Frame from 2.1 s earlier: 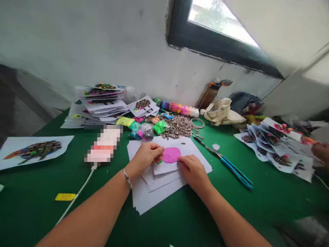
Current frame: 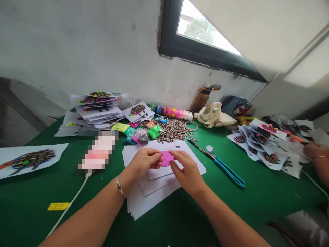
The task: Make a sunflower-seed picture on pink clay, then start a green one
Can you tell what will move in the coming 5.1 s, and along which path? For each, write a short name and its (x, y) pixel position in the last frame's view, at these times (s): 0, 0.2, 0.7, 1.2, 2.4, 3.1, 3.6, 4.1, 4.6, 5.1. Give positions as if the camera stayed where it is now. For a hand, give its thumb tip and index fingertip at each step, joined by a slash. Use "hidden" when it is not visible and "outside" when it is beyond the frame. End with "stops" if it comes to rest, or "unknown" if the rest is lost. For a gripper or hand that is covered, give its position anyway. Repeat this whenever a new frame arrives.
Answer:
dark sunflower seed: hidden hidden (169, 162) hidden (165, 169) stops
left hand: (166, 154)/(163, 158) (167, 156)/(166, 151) (164, 152)/(163, 156) (158, 152)/(158, 161) (157, 154)/(157, 163) (157, 154)/(156, 163) (157, 155)/(157, 163) (157, 155)/(159, 161) stops
right hand: (173, 161)/(167, 153) (163, 161)/(158, 156) (173, 165)/(167, 164) (169, 167)/(166, 169) (170, 177)/(165, 170) (167, 176)/(166, 168) (165, 176)/(164, 169) (175, 174)/(173, 166) (176, 176)/(173, 169) (174, 177)/(170, 167)

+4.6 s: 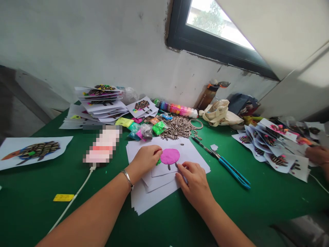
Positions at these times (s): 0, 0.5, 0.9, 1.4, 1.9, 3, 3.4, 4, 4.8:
striped sunflower seed: (182, 145) (182, 145) (182, 145) (182, 145) (182, 145) (182, 145) (182, 145) (182, 145) (187, 157)
left hand: (161, 151)/(163, 157) (161, 151)/(164, 156) (161, 151)/(163, 156) (161, 151)/(164, 156) (161, 151)/(163, 156) (162, 151)/(164, 156) (162, 151)/(164, 156) (162, 149)/(164, 154) (172, 171)/(175, 160)
right hand: (180, 173)/(176, 166) (178, 174)/(174, 164) (176, 176)/(174, 165) (178, 180)/(174, 169) (176, 179)/(174, 166) (178, 177)/(177, 163) (178, 177)/(176, 163) (190, 154)/(184, 150) (191, 158)/(186, 159)

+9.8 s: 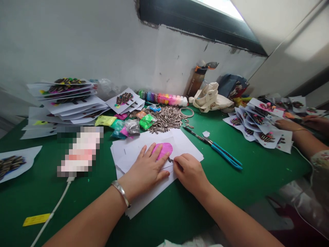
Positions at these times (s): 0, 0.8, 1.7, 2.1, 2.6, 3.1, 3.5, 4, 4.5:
right hand: (176, 162)/(174, 167) (173, 162)/(172, 168) (172, 161)/(169, 166) (175, 159)/(172, 162) (177, 160)/(170, 162) (178, 163)/(172, 165) (177, 163)/(172, 166) (177, 159)/(174, 161) (178, 160)/(173, 158)

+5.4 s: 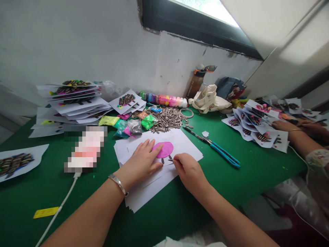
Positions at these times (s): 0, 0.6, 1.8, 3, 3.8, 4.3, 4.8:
left hand: (161, 163)/(162, 146) (160, 167)/(162, 145) (162, 166)/(161, 151) (161, 160)/(160, 154) (163, 158)/(161, 148) stops
right hand: (175, 161)/(173, 164) (175, 160)/(174, 164) (168, 164)/(170, 172) stops

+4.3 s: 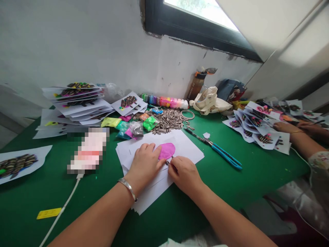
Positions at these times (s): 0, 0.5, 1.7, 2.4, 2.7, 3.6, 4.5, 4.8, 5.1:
striped sunflower seed: (169, 163) (168, 164) (169, 162) (178, 152) (182, 136) (176, 138) (168, 142) (167, 146) (164, 146)
left hand: (165, 158)/(162, 149) (164, 158)/(162, 149) (162, 157)/(161, 147) (165, 158)/(161, 147) (160, 151)/(158, 143) (156, 149)/(157, 144) (162, 150)/(160, 142) (164, 153)/(168, 151) (162, 148)/(163, 152)
right hand: (172, 163)/(174, 172) (172, 165)/(173, 173) (171, 163)/(174, 171) (181, 151)/(183, 157) (184, 136)/(186, 141) (177, 136)/(177, 141) (173, 145)/(173, 147) (169, 152)/(167, 146) (166, 149)/(163, 145)

